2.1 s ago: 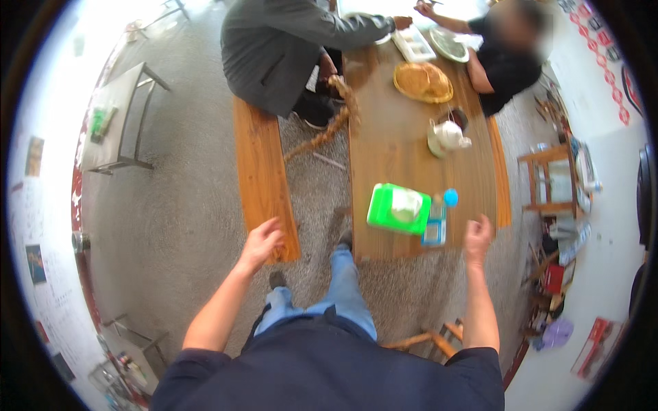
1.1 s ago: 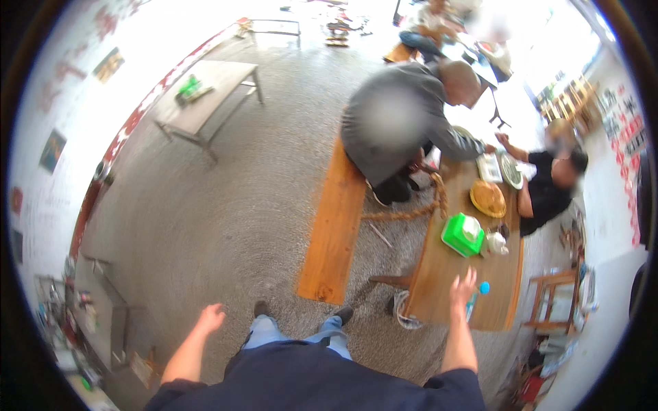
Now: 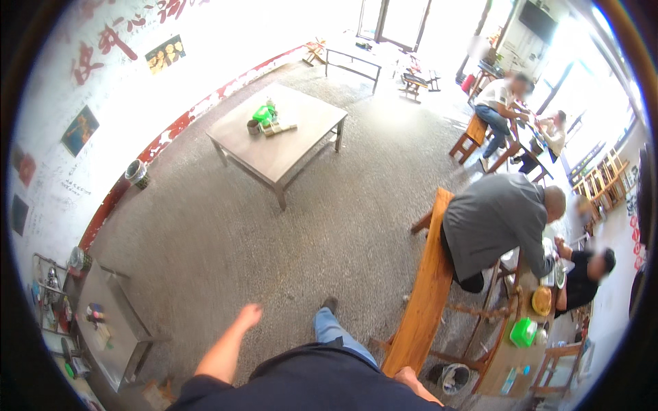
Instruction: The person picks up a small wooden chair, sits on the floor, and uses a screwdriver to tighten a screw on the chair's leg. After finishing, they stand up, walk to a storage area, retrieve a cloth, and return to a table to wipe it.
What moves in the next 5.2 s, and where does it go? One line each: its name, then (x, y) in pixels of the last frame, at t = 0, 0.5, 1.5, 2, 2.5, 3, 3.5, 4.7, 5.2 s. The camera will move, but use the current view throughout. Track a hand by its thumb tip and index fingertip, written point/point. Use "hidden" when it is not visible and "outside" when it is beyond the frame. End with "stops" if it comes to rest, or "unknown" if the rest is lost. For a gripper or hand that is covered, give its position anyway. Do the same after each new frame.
left hand: (260, 312)/(261, 308) (256, 290)/(256, 292) (305, 152)/(304, 154) (318, 100)/(316, 103) (325, 74)/(324, 76) (287, 87)/(286, 90) (298, 42)/(298, 43) (312, 32)/(312, 34) (333, 24)/(332, 26)
right hand: (395, 375)/(397, 375) (382, 220)/(378, 215) (413, 136)/(413, 139) (406, 115)/(406, 120) (398, 94)/(400, 98) (361, 61)/(361, 63) (352, 66)/(352, 69) (340, 49)/(340, 51) (349, 41)/(349, 43)

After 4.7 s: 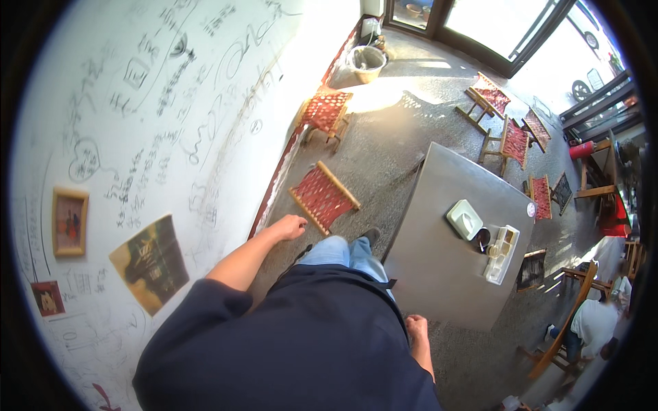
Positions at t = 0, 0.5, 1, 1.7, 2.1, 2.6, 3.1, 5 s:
wooden folding stool with red woven seat: (486, 100) (486, 100) (486, 100) (486, 100) (486, 100) (486, 100) (486, 100) (438, 77)
wooden folding stool with red woven seat: (327, 115) (327, 115) (327, 115) (327, 115) (333, 107) (382, 112) (412, 70) (412, 70)
left hand: (302, 230)/(305, 223) (369, 168)/(365, 169) (360, 131)/(362, 129) (369, 78)/(360, 73) (405, 76)/(409, 82) (420, 82)/(423, 84) (435, 90)/(442, 90) (421, 73)/(422, 76)
right hand: (409, 318)/(408, 318) (434, 266)/(432, 264) (410, 215)/(408, 216) (366, 128)/(359, 130) (326, 107)/(329, 115) (364, 110)/(359, 119) (411, 124)/(410, 127) (420, 101)/(418, 101)

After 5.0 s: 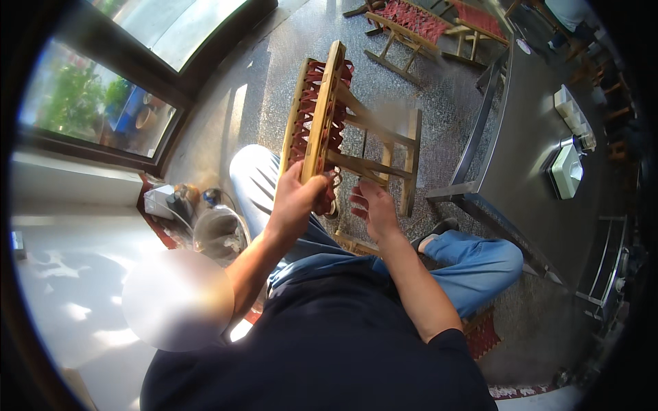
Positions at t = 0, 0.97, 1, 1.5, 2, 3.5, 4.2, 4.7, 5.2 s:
wooden folding stool with red woven seat: (347, 134) (332, 111) (331, 112) (357, 106) (345, 93) (309, 106) (350, 67) (314, 68) (308, 72)
left hand: (326, 177)/(329, 174) (293, 233)/(296, 198) (293, 233)/(296, 198) (295, 222)/(304, 202) (291, 214)/(302, 177) (320, 193)/(326, 173) (335, 89)/(337, 90) (310, 95)/(305, 84) (309, 88)/(305, 80)
right hand: (364, 183)/(358, 184) (374, 176)/(365, 171) (374, 176)/(365, 171) (371, 173)/(364, 173) (375, 160)/(369, 160) (378, 157)/(371, 159) (469, 247)/(470, 239) (481, 261)/(484, 254) (488, 292)/(499, 285)

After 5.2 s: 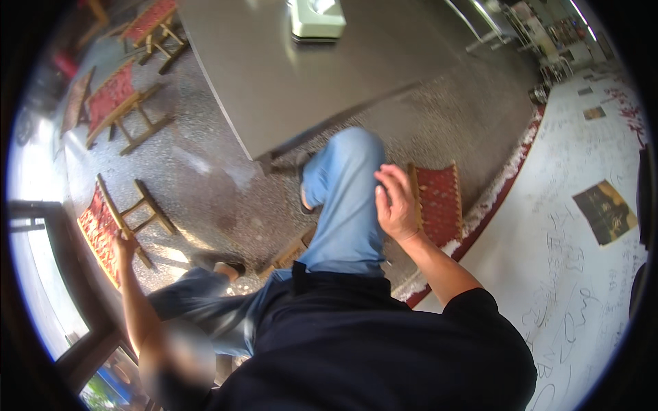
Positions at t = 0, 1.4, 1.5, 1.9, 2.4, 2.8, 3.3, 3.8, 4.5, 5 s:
wooden folding stool with red woven seat: (436, 203) (438, 194) (428, 196) (438, 196) (436, 198) (428, 198) (448, 188) (429, 208) (423, 217) (424, 219)
left hand: (131, 231)/(124, 229) (248, 159)/(254, 150) (253, 164)/(259, 154) (244, 180)/(251, 168) (256, 188)/(263, 176) (299, 204)/(306, 193) (418, 169)/(417, 186) (408, 171)/(419, 180) (421, 185)/(421, 199) (426, 186)/(423, 202)
right hand: (379, 188)/(380, 173) (470, 200)/(471, 182) (470, 204)/(469, 187) (481, 207)/(476, 190) (477, 206)/(474, 190) (457, 207)/(460, 199) (461, 240)/(469, 234) (430, 276)/(438, 266) (438, 199)/(434, 192) (437, 201)/(437, 196)

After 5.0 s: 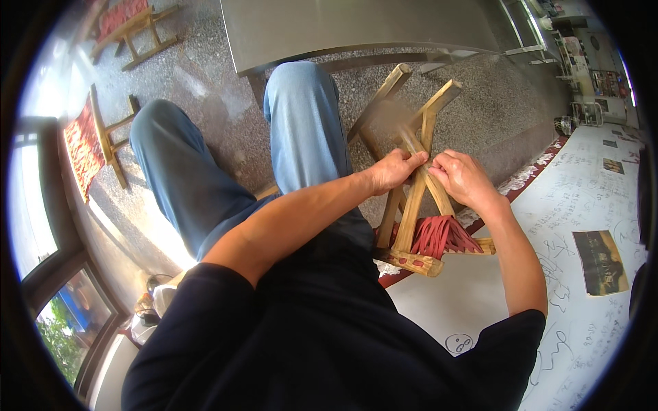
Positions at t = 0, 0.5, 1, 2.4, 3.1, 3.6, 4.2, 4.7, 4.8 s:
right hand: (437, 171)/(439, 166) (451, 167)/(439, 164) (449, 169)/(437, 167) (441, 174)/(441, 168) stops

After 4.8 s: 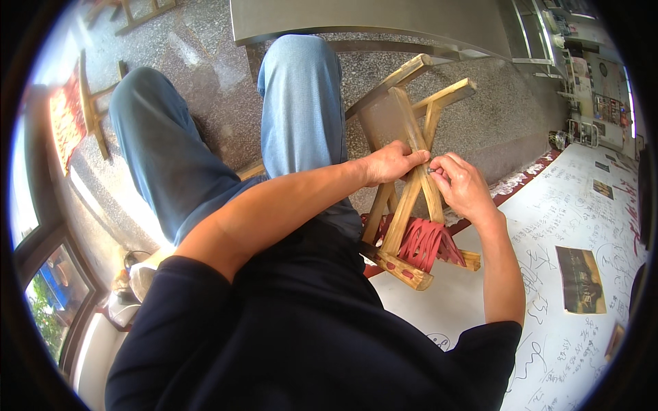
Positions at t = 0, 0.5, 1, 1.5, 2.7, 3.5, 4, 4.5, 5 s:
left hand: (429, 156)/(416, 169) (426, 151)/(421, 164) (426, 153)/(431, 168) (428, 154)/(431, 169) (434, 162)/(425, 175) stops

